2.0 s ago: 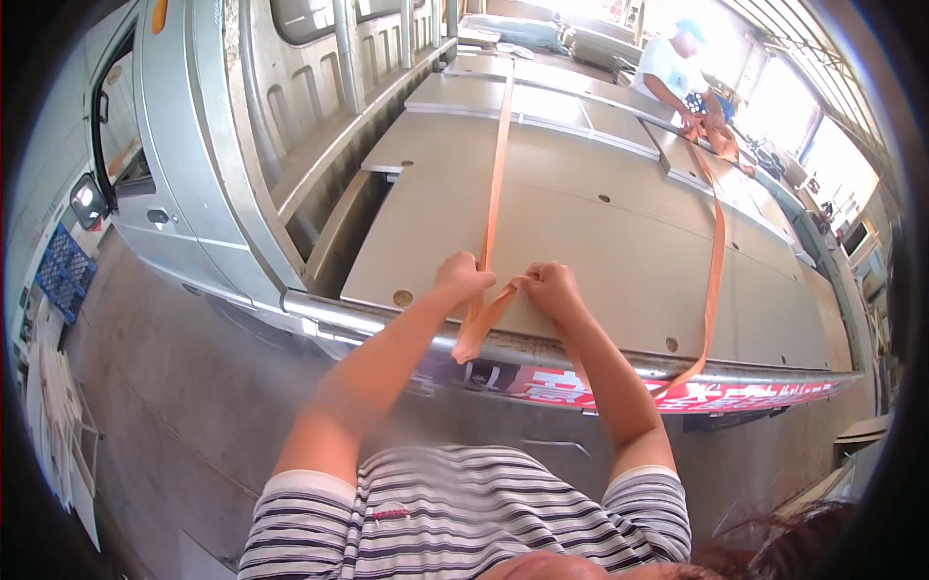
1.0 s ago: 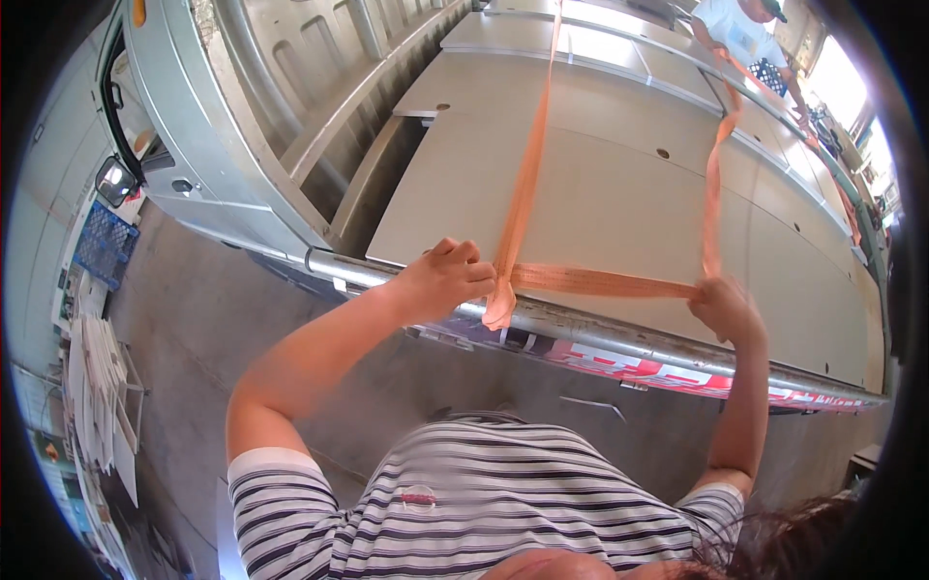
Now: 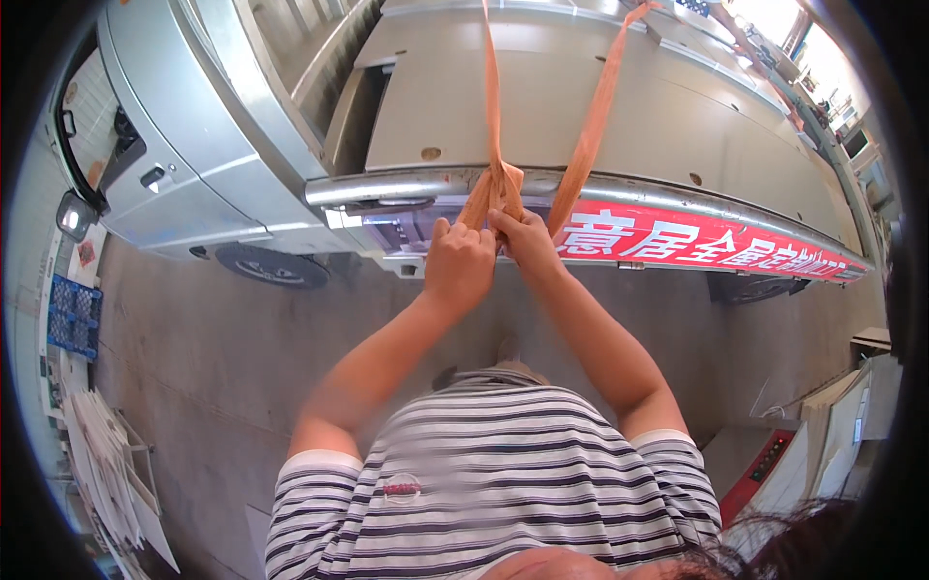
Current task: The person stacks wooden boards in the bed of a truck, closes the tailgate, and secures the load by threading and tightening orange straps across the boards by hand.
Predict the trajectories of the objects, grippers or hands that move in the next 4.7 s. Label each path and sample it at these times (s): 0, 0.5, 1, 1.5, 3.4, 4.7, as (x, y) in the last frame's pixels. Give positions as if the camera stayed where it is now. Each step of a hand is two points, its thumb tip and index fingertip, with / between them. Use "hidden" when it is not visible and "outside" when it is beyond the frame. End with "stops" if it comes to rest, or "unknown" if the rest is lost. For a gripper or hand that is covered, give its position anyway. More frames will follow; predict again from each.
long orange strap: (498, 188) (508, 195) (508, 202) (516, 195) (780, 236) (779, 189)
left hand: (494, 242)/(481, 250) (490, 228)/(496, 224) (517, 216)/(523, 212) (519, 202)/(551, 217) (672, 242)/(673, 249) (746, 237)/(754, 241)
right hand: (495, 207)/(496, 217) (507, 225)/(518, 222) (531, 235)/(546, 236) (557, 269)/(565, 278) (709, 268)/(712, 274) (773, 266)/(771, 257)

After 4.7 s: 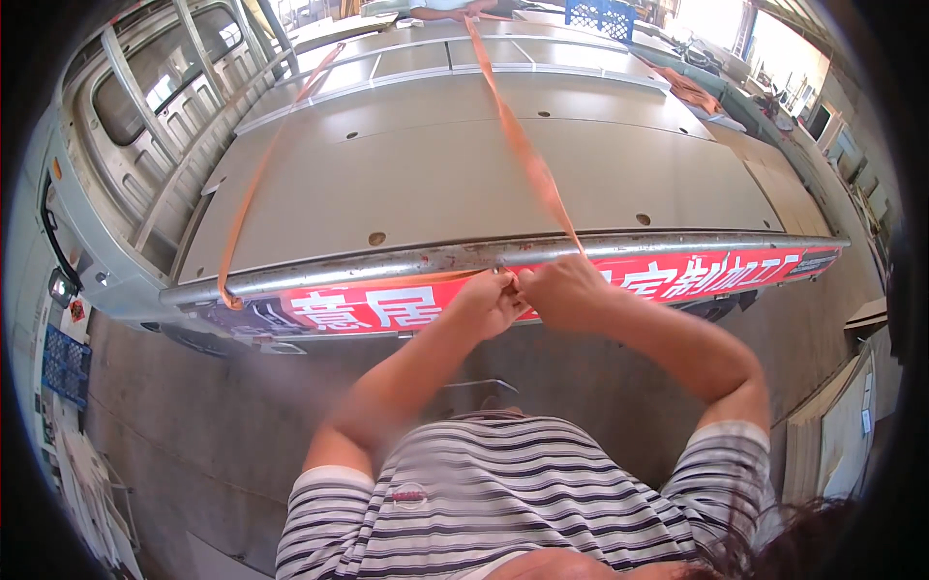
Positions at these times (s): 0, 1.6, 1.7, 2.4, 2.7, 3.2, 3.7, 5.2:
long orange strap: (544, 188) (473, 131) (473, 130) (470, 125) (471, 120) (471, 126) (471, 123) (474, 114)
left hand: (511, 272)/(518, 274) (476, 191)/(463, 179) (474, 190)/(461, 178) (481, 182)/(464, 160) stops
right hand: (538, 303)/(538, 290) (624, 208)/(633, 203) (622, 209)/(631, 204) (624, 202)/(628, 204) (626, 204)/(629, 207) (627, 202)/(631, 207) (626, 203)/(629, 208) (620, 204)/(626, 205)

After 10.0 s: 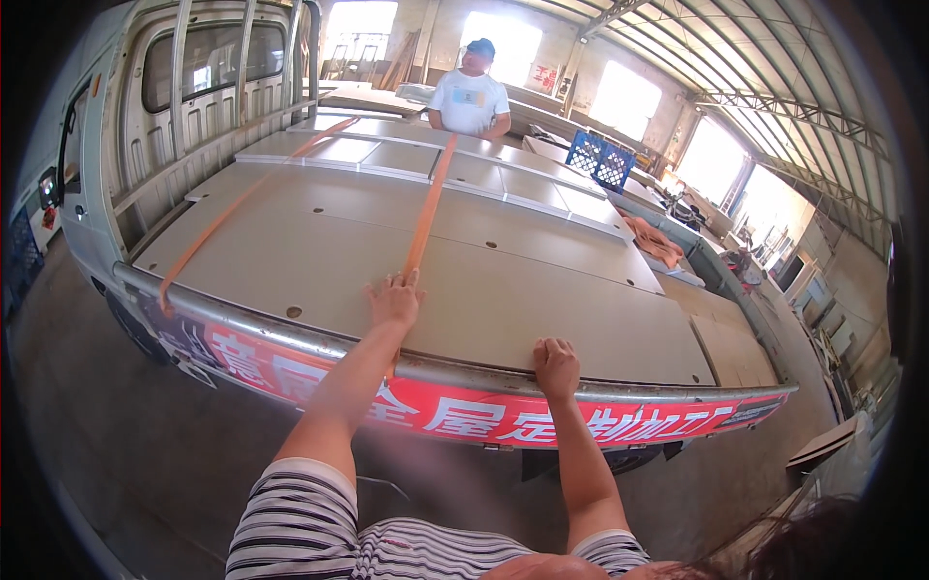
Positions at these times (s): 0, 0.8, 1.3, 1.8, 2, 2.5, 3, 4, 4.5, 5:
long orange strap: (425, 225) (427, 226) (422, 225) (425, 230) (428, 229) (430, 224) (428, 229) (428, 256) stops
left hand: (421, 295)/(413, 271) (426, 287)/(409, 263) (419, 290)/(401, 264) (425, 297)/(407, 273) (423, 295)/(404, 273) (422, 296)/(403, 274) (423, 295)/(403, 273) (447, 340)/(432, 304) (473, 347)/(462, 325) (451, 328)/(445, 312)
right hand: (543, 341)/(546, 349) (543, 340)/(546, 350) (550, 339)/(551, 349) (550, 342)/(550, 350) (548, 341)/(548, 349) (548, 341)/(549, 354) (548, 340)/(549, 356) (543, 340)/(544, 347) (513, 357)/(515, 358) (476, 567)/(478, 562)

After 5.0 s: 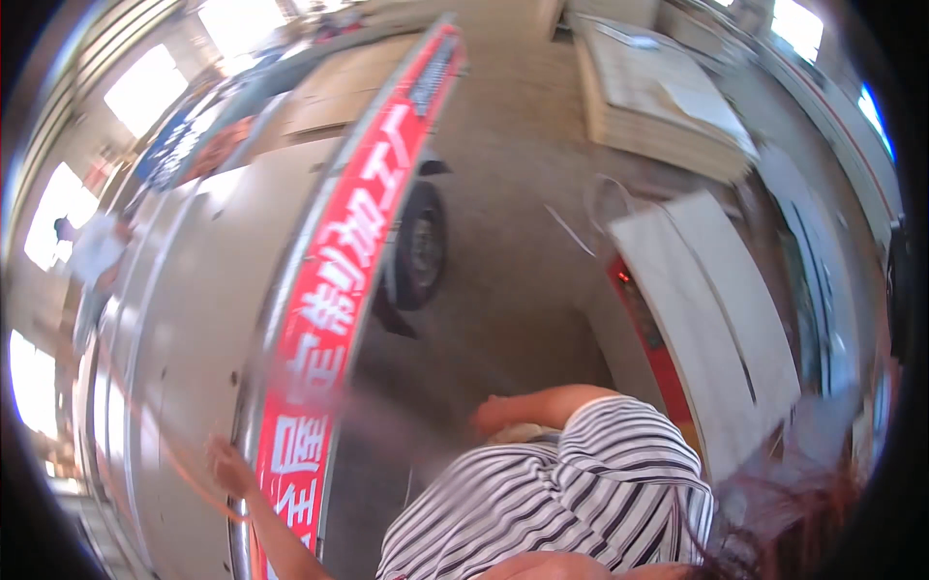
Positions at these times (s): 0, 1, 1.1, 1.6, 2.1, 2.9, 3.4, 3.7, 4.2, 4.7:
left hand: (223, 436)/(213, 435) (226, 457)/(214, 453) (228, 465)/(219, 467) (242, 448)/(226, 472) (248, 433)/(236, 459) (257, 418)/(251, 444) (256, 419)/(251, 451) (214, 422)/(224, 441) stops
right hand: (481, 436)/(480, 429) (613, 315)/(611, 298) (610, 307)/(608, 292) (589, 327)/(591, 325) (453, 140)/(418, 175) (719, 143)/(639, 387) (636, 32)/(587, 204) (556, 79)/(512, 252) (463, 70)/(444, 232) (367, 161)/(389, 304)

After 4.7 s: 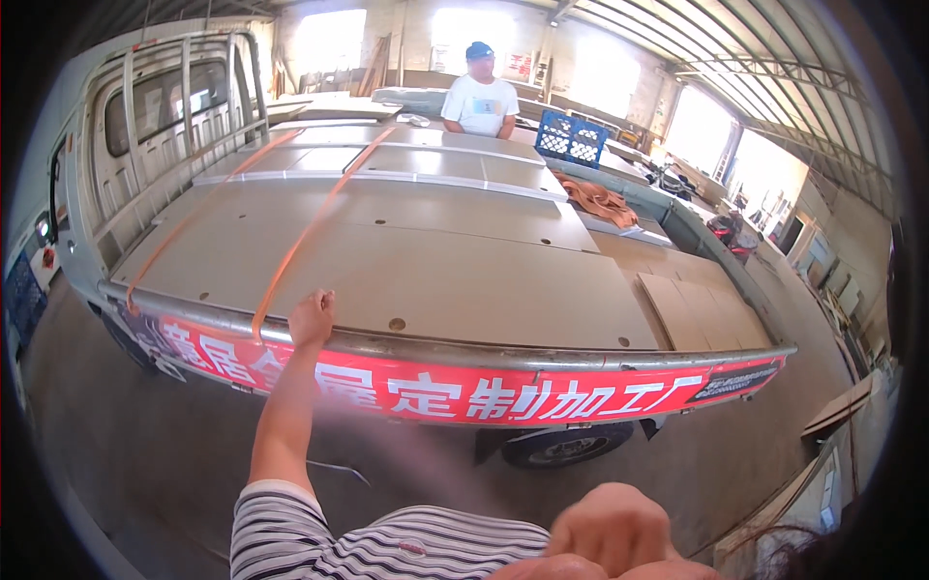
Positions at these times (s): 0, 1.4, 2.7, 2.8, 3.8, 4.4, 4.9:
long orange strap: (302, 239) (302, 239) (302, 239) (302, 239) (535, 234) (665, 312) (570, 332)
left hand: (331, 294)/(324, 303) (319, 298)/(312, 309) (304, 297)/(296, 306) (303, 296)/(296, 307) (560, 254)/(559, 241) (658, 385)/(661, 372) (543, 353)/(535, 327)
right hand: (665, 532)/(536, 566) (529, 325)/(543, 315) (532, 327)/(539, 324) (532, 327)/(539, 324) (555, 347)/(556, 341) (603, 358)/(597, 350) (575, 402)/(581, 374)

